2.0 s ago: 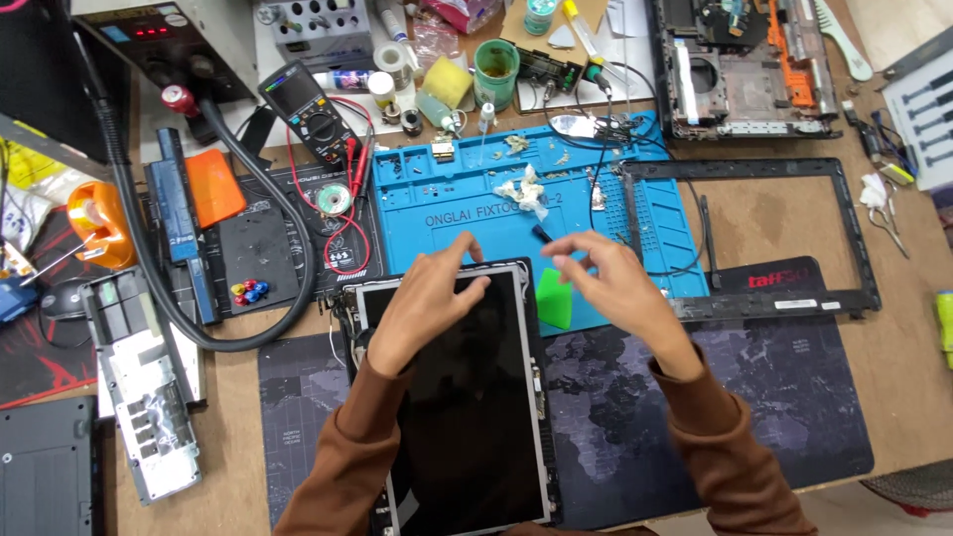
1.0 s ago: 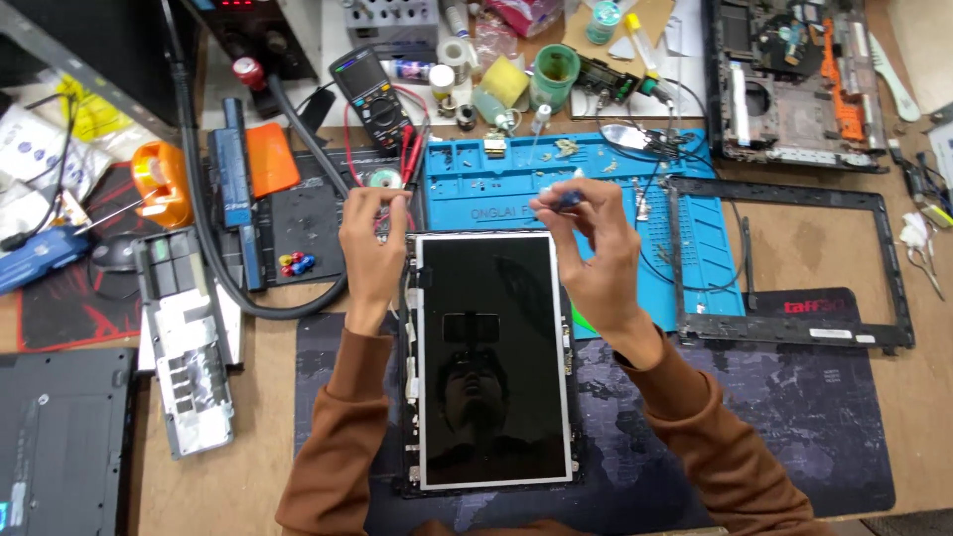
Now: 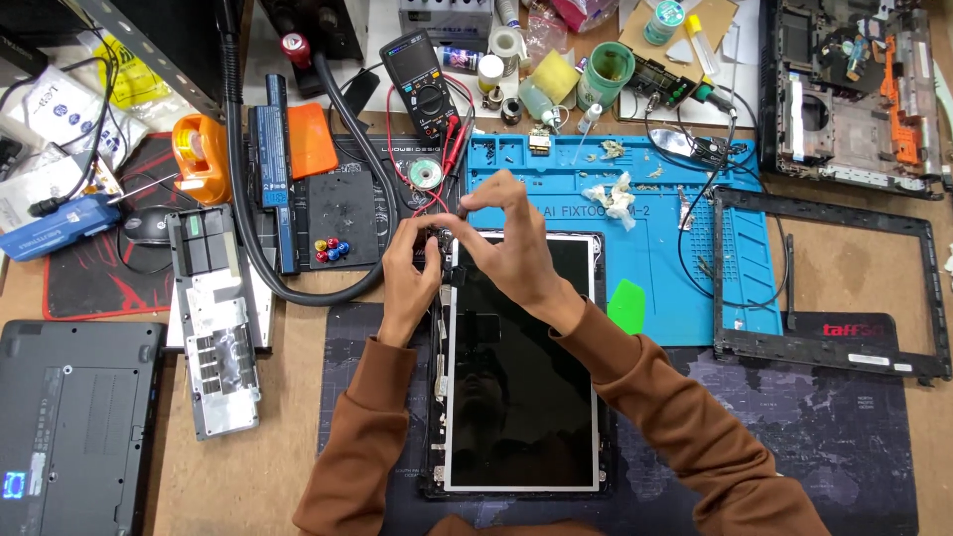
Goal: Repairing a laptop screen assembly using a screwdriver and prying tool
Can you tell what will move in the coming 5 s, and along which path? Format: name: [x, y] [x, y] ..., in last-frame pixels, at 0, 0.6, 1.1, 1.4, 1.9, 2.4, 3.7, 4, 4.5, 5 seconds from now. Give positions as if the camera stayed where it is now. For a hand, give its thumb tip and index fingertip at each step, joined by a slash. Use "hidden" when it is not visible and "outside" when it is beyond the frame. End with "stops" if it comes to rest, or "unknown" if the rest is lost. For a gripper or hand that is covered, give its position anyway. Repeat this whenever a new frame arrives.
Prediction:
laptop screen assembly: [521, 362] [521, 362] [520, 361] [522, 360] [521, 360] [523, 362] [542, 360] [542, 360] [543, 362] [596, 370]
black precision screwdriver: [463, 211] [439, 199] [443, 201] [438, 201] [443, 204] [488, 202] [724, 226] [694, 258] [682, 261] [682, 261]
left hand: [431, 239]/[444, 220] [436, 241]/[445, 225] [433, 239]/[447, 240] [432, 240]/[444, 241] [431, 241]/[445, 241] [441, 242]/[450, 231] [467, 182]/[470, 180] [484, 188]/[492, 180] [564, 227]/[545, 235] [626, 243]/[585, 267]
right hand: [446, 218]/[472, 201] [431, 210]/[433, 188] [441, 207]/[444, 184] [438, 209]/[445, 182] [432, 227]/[437, 193] [495, 194]/[507, 165] [697, 189]/[718, 168] [663, 242]/[655, 237] [627, 330]/[637, 279] [636, 339]/[637, 289]

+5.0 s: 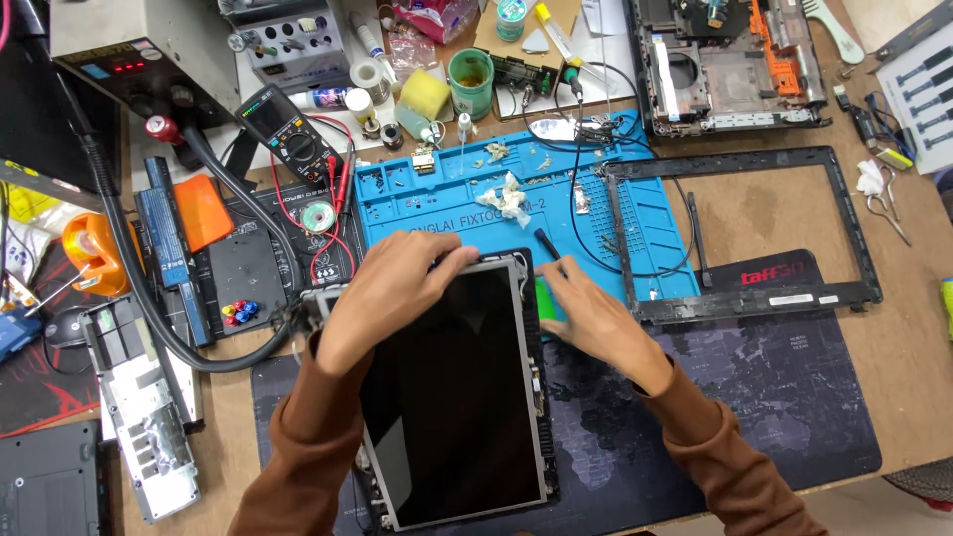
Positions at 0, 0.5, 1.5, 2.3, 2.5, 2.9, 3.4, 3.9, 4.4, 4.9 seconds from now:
laptop screen assembly: [444, 390] [435, 408] [445, 436] [445, 439] [438, 442] [436, 439] [428, 430] [378, 411] [372, 402] [432, 434]
black precision screwdriver: [554, 253] [554, 253] [554, 253] [554, 253] [554, 253] [554, 253] [554, 253] [554, 253] [551, 265] [727, 141]
green plastic pry card: [545, 302] [555, 313] [535, 276] [514, 277] [501, 285] [489, 286] [471, 283] [425, 271] [435, 245] [523, 304]
left hand: [471, 252]/[445, 283] [472, 268]/[441, 305] [485, 294]/[456, 328] [477, 292]/[455, 329] [467, 275]/[449, 325] [470, 343]/[454, 313] [464, 334]/[449, 303] [423, 332]/[387, 280] [429, 306]/[402, 251] [504, 357]/[490, 309]
right hand: [546, 332]/[536, 283] [554, 302]/[535, 270] [563, 267]/[556, 238] [537, 271]/[538, 238] [525, 287]/[527, 255] [519, 283]/[513, 260] [491, 298]/[488, 241] [522, 276]/[528, 251] [553, 272]/[549, 255] [786, 82]/outside

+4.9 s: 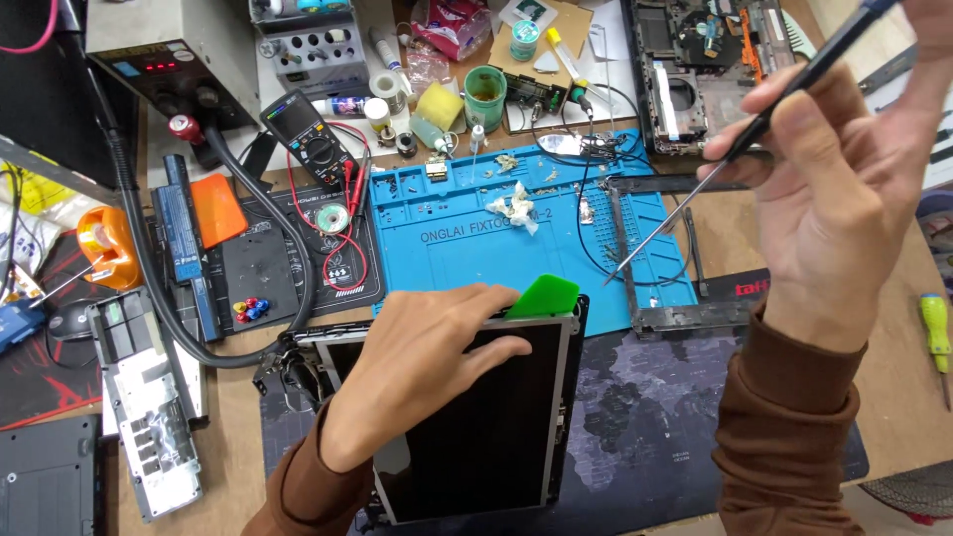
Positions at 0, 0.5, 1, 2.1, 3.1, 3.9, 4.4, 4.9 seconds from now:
laptop screen assembly: [459, 417] [459, 427] [459, 426] [453, 427] [451, 423] [451, 407] [449, 394] [445, 400]
black precision screwdriver: [737, 149] [652, 182] [620, 171] [621, 172] [628, 168] [637, 147] [586, 190] [555, 201]
green plastic pry card: [543, 298] [547, 307] [544, 303] [535, 305] [530, 299] [511, 274] [482, 247] [475, 256]
left hand: [526, 347]/[512, 302] [528, 355]/[514, 313] [529, 353]/[508, 311] [522, 352]/[500, 315] [517, 345]/[491, 312] [506, 321]/[473, 294] [475, 287]/[463, 254] [471, 259]/[452, 240]
right hand: [790, 98]/outside [650, 155]/[720, 23] [600, 124]/outside [622, 110]/[651, 35] [620, 140]/[641, 31] [652, 104]/[700, 13] [617, 160]/[660, 132] [570, 186]/[613, 176]

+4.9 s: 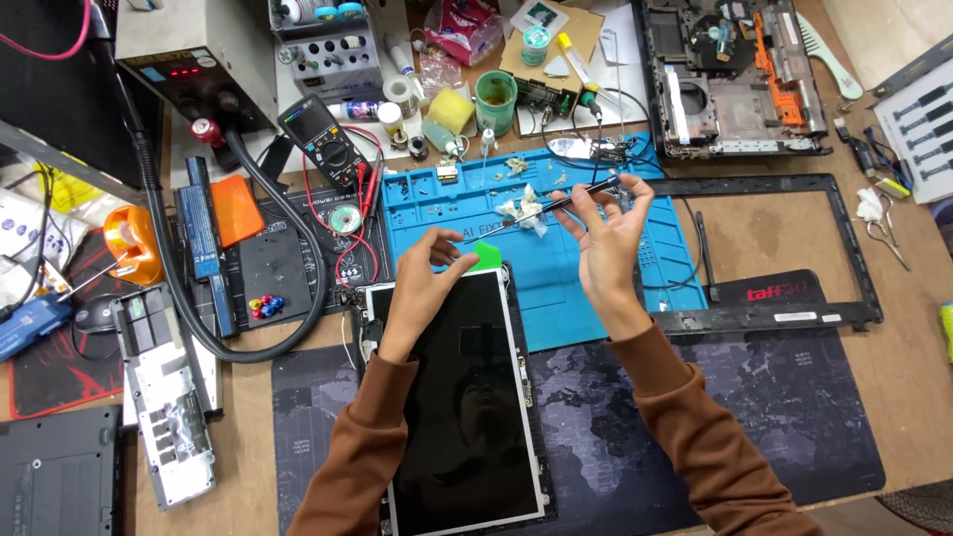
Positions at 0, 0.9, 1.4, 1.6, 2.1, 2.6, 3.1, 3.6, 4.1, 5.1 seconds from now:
black precision screwdriver: [563, 203] [541, 248] [545, 250] [545, 253] [542, 263] [554, 285] stops
thin metal hinge bracket: hidden hidden hidden hidden [429, 275] [425, 278] [420, 277] [410, 263] [514, 254] [601, 289]
left hand: [480, 259]/[462, 241] [399, 212]/[395, 214] [409, 216]/[406, 217] [400, 214]/[404, 216] [413, 253]/[408, 247] [349, 292]/[351, 289] [343, 290]/[350, 287] [330, 244]/[339, 237] [460, 212]/[457, 188] [618, 259]/[623, 251]
right hand: [580, 188]/[623, 179] [528, 239]/[520, 222] [528, 237]/[521, 220] [531, 240]/[523, 223] [529, 255]/[525, 238] [500, 274]/[499, 261] [499, 253]/[495, 236] [490, 297]/[483, 292] [563, 275]/[543, 261] [625, 291]/[636, 265]

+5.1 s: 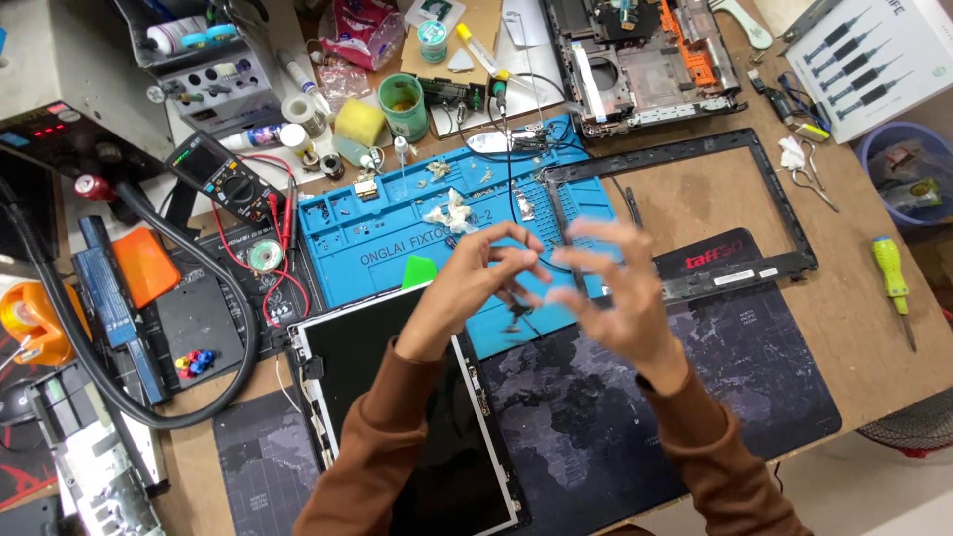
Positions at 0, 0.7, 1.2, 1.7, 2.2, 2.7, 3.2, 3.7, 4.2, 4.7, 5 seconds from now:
laptop screen assembly: [402, 424] [402, 424] [402, 424] [402, 424] [402, 424] [406, 437] [407, 434] [408, 431] [416, 429] [439, 403] [446, 381]
green plastic pry card: [418, 271] [418, 271] [418, 271] [418, 271] [418, 271] [418, 275] [433, 229] [438, 194] stops
thin metal hinge bracket: [524, 292] [514, 178] [534, 79] [525, 78] hidden hidden hidden hidden hidden hidden hidden
left hand: [539, 258]/[544, 247] [532, 193]/[556, 184] [484, 206]/[506, 185] [442, 224]/[459, 203] [339, 291]/[345, 273] [317, 373]/[290, 374] [323, 363]/[297, 362] [329, 391]/[297, 390] [333, 395]/[301, 389] [337, 386]/[328, 377] [338, 372]/[322, 354]
right hand: [550, 290]/[557, 261] [566, 278]/[563, 272] [551, 120]/[545, 121] [552, 117]/[533, 118] [477, 310]/[499, 326] [432, 290]/[430, 272] [449, 208]/[449, 211] [455, 323]/[465, 303] [457, 333]/[472, 314] [478, 303]/[490, 291] [500, 305]/[519, 267]

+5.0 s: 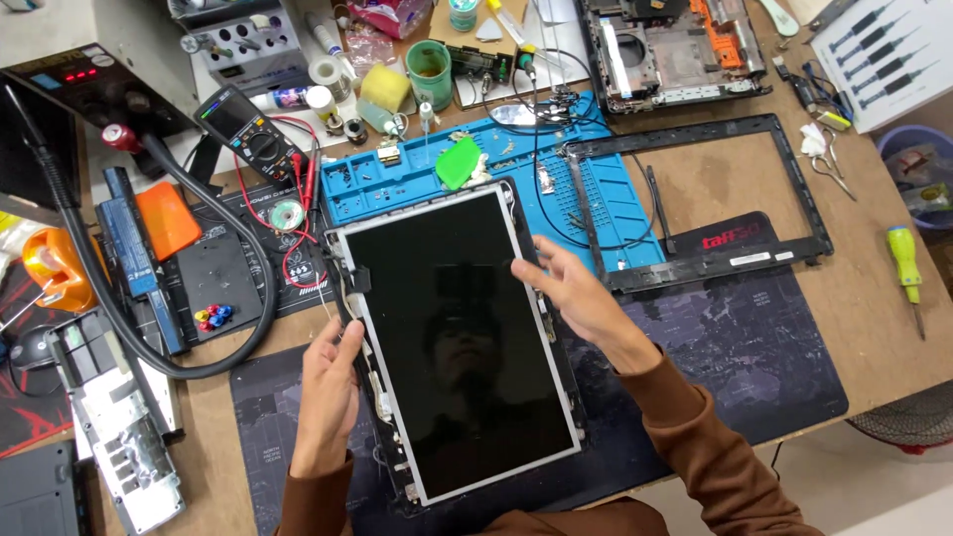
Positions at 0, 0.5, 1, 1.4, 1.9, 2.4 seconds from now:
laptop screen assembly: [459, 342] [498, 258] [637, 194] [698, 98] [678, 28] [677, 10]
left hand: [354, 326]/[337, 313] [381, 265]/[385, 248] [660, 261]/[647, 205] [658, 158]/[626, 143] [635, 78]/[600, 69] [635, 59]/[622, 31]
right hand: [518, 266]/[535, 236] [607, 307]/[598, 263] [724, 217]/[715, 209] [775, 132]/[783, 133] [743, 51]/[748, 67] [749, 31]/[770, 21]

